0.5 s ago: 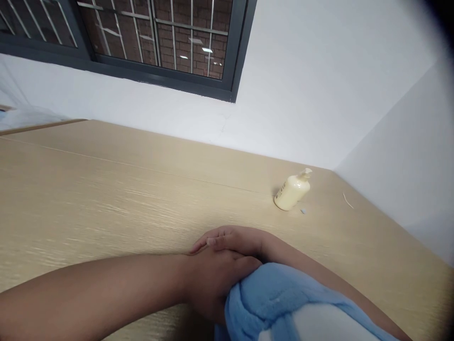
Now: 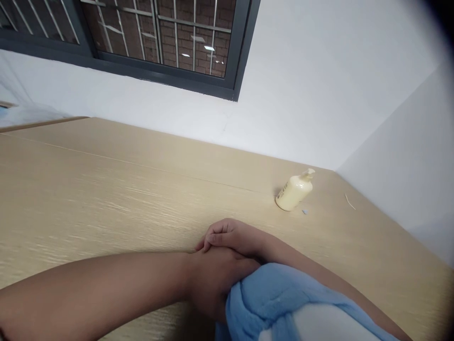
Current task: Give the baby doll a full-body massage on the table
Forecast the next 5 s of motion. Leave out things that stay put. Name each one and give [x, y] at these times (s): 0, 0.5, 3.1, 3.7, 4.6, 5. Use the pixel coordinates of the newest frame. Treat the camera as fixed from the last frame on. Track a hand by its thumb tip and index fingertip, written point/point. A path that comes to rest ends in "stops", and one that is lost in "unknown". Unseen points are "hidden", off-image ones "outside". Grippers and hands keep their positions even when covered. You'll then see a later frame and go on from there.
baby doll in blue and white outfit: [291, 306] [291, 307] [228, 217] [225, 211] [220, 240] [221, 239]
left hand: [249, 327]/[269, 288] [254, 340]/[277, 266] [223, 194]/[223, 189] [220, 189]/[211, 195] [224, 210]/[211, 218] [219, 193]/[215, 197]
right hand: [208, 243]/[207, 253] [214, 239]/[213, 245] [248, 187]/[236, 186] [242, 192]/[242, 202] [242, 207]/[252, 224] [250, 182]/[253, 177]

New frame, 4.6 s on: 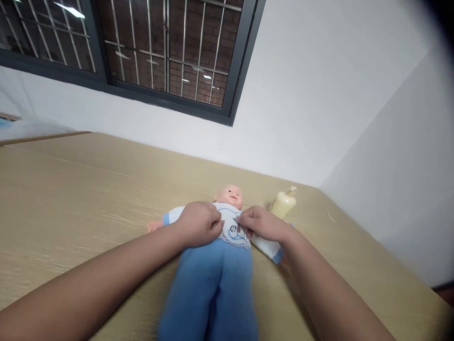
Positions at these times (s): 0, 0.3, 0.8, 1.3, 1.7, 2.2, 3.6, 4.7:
left hand: [222, 221]/[211, 228] [218, 206]/[215, 210] [226, 183]/[226, 186] [226, 190]/[224, 185] [224, 190]/[224, 184] [224, 190]/[223, 185] [231, 193]/[227, 186] [230, 194]/[229, 186]
right hand: [238, 218]/[246, 234] [244, 197]/[247, 192] unknown

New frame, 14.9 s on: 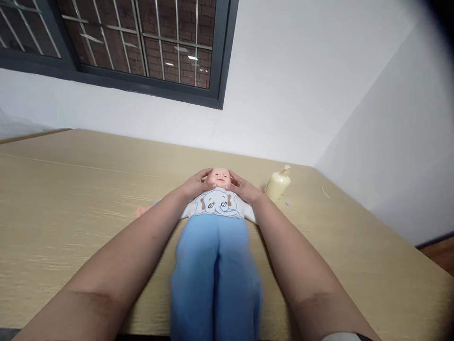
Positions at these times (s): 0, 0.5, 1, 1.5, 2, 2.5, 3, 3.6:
left hand: [219, 185]/[217, 171] [215, 173]/[215, 173] [233, 160]/[233, 165] [277, 162]/[289, 175] [272, 155]/[281, 164] [215, 137]/[238, 143] [204, 135]/[228, 140] [198, 135]/[220, 140]
right hand: [225, 187]/[227, 170] [226, 178]/[227, 169] [290, 160]/[283, 157] [287, 169]/[282, 159] [290, 157]/[287, 150] [217, 178]/[218, 152] [200, 211]/[206, 154] [196, 216]/[202, 159]

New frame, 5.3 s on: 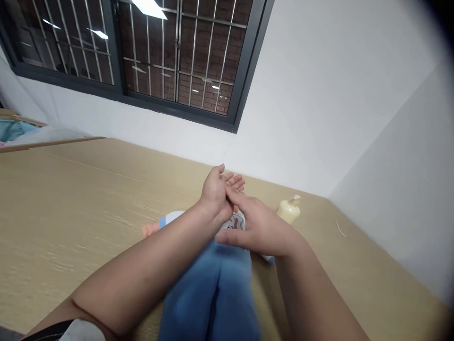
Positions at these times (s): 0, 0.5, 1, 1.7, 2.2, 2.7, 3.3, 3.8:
left hand: [223, 166]/[235, 171] [218, 161]/[222, 166] [222, 161]/[225, 166] [226, 159]/[239, 164] [227, 191]/[231, 200] [220, 223]/[226, 211] [218, 217]/[220, 204] [238, 270]/[243, 228]
right hand: [214, 238]/[217, 183] [208, 242]/[211, 187] [209, 225]/[215, 184] [218, 222]/[222, 181] [224, 246]/[219, 232] [200, 264]/[208, 222] [241, 246]/[237, 212] [240, 253]/[237, 211]

